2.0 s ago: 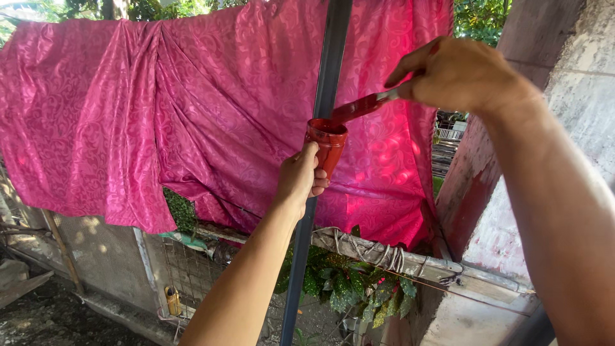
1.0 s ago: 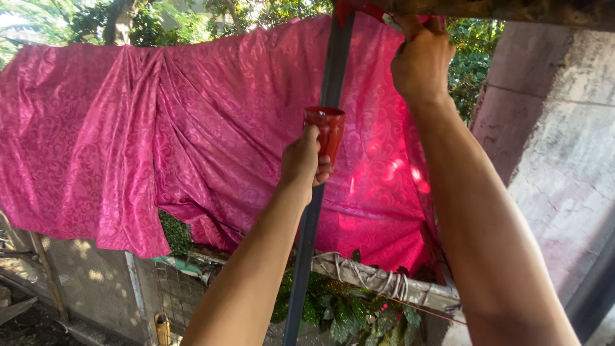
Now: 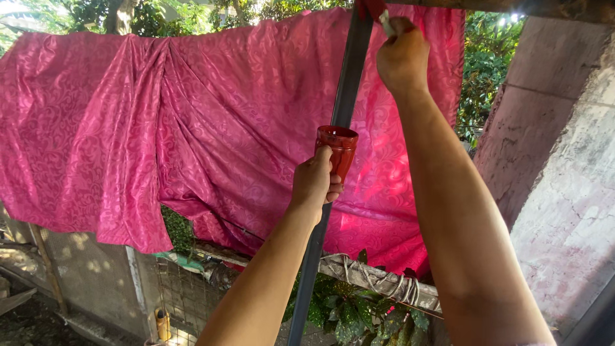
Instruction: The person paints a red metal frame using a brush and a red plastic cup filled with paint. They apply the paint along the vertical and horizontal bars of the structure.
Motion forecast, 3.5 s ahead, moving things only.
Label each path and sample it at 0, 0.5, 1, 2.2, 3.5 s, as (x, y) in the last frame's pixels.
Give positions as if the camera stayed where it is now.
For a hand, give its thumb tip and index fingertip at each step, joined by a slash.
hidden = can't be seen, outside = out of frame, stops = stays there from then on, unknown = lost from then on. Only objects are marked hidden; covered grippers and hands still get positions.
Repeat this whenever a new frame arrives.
paintbrush with red-stained handle: (379, 12) (382, 12) (373, 9) (381, 25) hidden
right hand: (397, 39)/(390, 22) (384, 24)/(380, 31) (380, 30)/(368, 28) (394, 47)/(384, 35) (392, 22)/(391, 13)

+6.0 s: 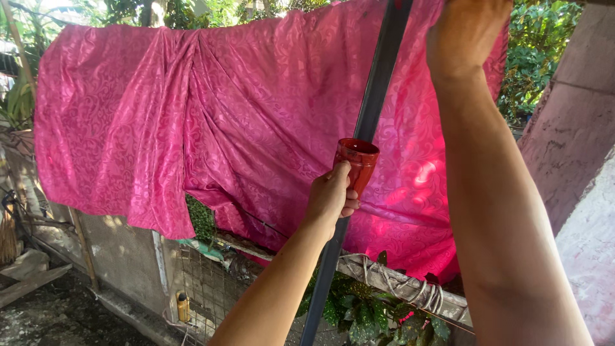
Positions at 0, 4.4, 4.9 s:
red plastic paint cup: (357, 164) (337, 173) (339, 175)
left hand: (344, 164)/(347, 182) (322, 175)/(324, 194) (323, 178)/(325, 197)

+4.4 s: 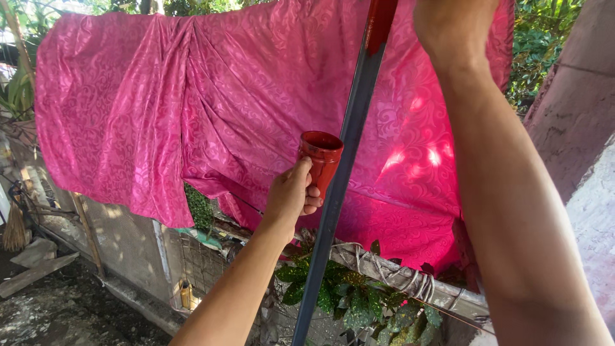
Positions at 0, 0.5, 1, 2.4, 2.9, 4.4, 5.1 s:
red plastic paint cup: (321, 160) (323, 161) (326, 161) (312, 149) (313, 152) (316, 175) (320, 193)
left hand: (306, 162)/(308, 182) (307, 165)/(309, 185) (310, 164)/(313, 183) (297, 148)/(307, 168) (297, 143)/(304, 168) (304, 173)/(310, 191) (309, 191)/(312, 212)

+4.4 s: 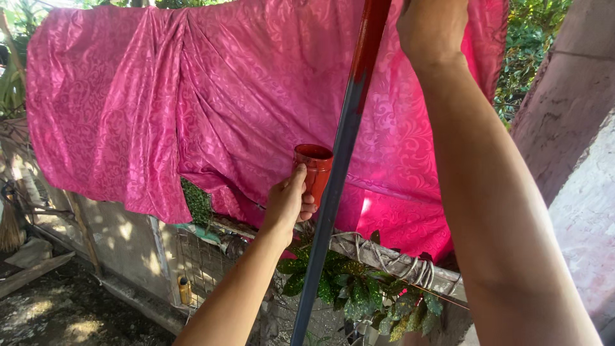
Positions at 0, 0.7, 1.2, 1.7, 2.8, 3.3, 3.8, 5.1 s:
red plastic paint cup: (313, 170) (318, 188) (310, 197) (309, 204) (318, 179) (314, 178) (319, 172) (305, 197)
paintbrush with red-stained handle: hidden (382, 80) (341, 202) (373, 116) hidden (388, 79) (383, 63) (377, 124)
left hand: (301, 168)/(308, 186) (306, 186)/(310, 207) (300, 198)/(306, 218) (297, 206)/(304, 226) (304, 182)/(306, 204) (302, 180)/(302, 202) (305, 173)/(305, 196) (292, 200)/(293, 222)
right hand: (407, 7)/(410, 7) (392, 112)/(382, 97) (353, 195)/(353, 192) (390, 136)/(381, 117) unknown

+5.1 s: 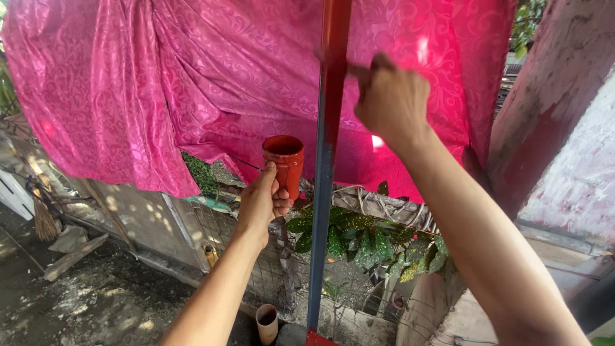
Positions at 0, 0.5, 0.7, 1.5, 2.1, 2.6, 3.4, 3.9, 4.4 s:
red plastic paint cup: (284, 162) (286, 166) (288, 167) (287, 172) (282, 187) (279, 187) (283, 206) (287, 219) (310, 245)
paintbrush with red-stained handle: (350, 67) (330, 90) (367, 32) (334, 79) (348, 84) (333, 114) (336, 123) (339, 192) (337, 243)
left hand: (270, 167)/(275, 190) (272, 170)/(279, 193) (273, 170)/(277, 194) (273, 175)/(280, 195) (270, 193)/(275, 214) (265, 195)/(271, 217) (269, 212)/(274, 233) (275, 231)/(282, 250) (296, 259)/(305, 277)
right hand: (371, 76)/(357, 63) (353, 95)/(340, 81) (384, 52)/(376, 34) (351, 111)/(341, 91) (370, 90)/(359, 81) (355, 126)/(337, 115) (357, 139)/(340, 126) (359, 199)/(353, 191) (353, 235)/(344, 235)

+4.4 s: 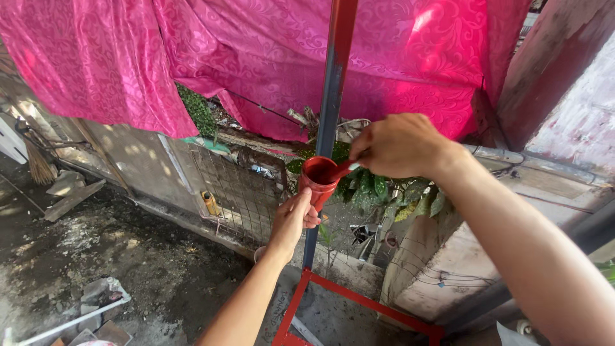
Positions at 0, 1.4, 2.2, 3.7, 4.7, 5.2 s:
red plastic paint cup: (318, 181) (299, 105) (293, 130) (292, 157) (295, 164) (297, 165)
paintbrush with red-stained handle: (347, 168) (352, 85) outside (349, 67) (356, 16) outside
left hand: (304, 193)/(313, 210) (287, 113)/(295, 134) (280, 138)/(284, 159) (283, 166)/(287, 184) (287, 174)/(293, 194) (288, 173)/(293, 192)
right hand: (364, 159)/(354, 161) (370, 96)/(365, 90) (379, 11)/outside (358, 94)/(355, 84) (368, 38)/(361, 22) (375, 16)/(372, 4)

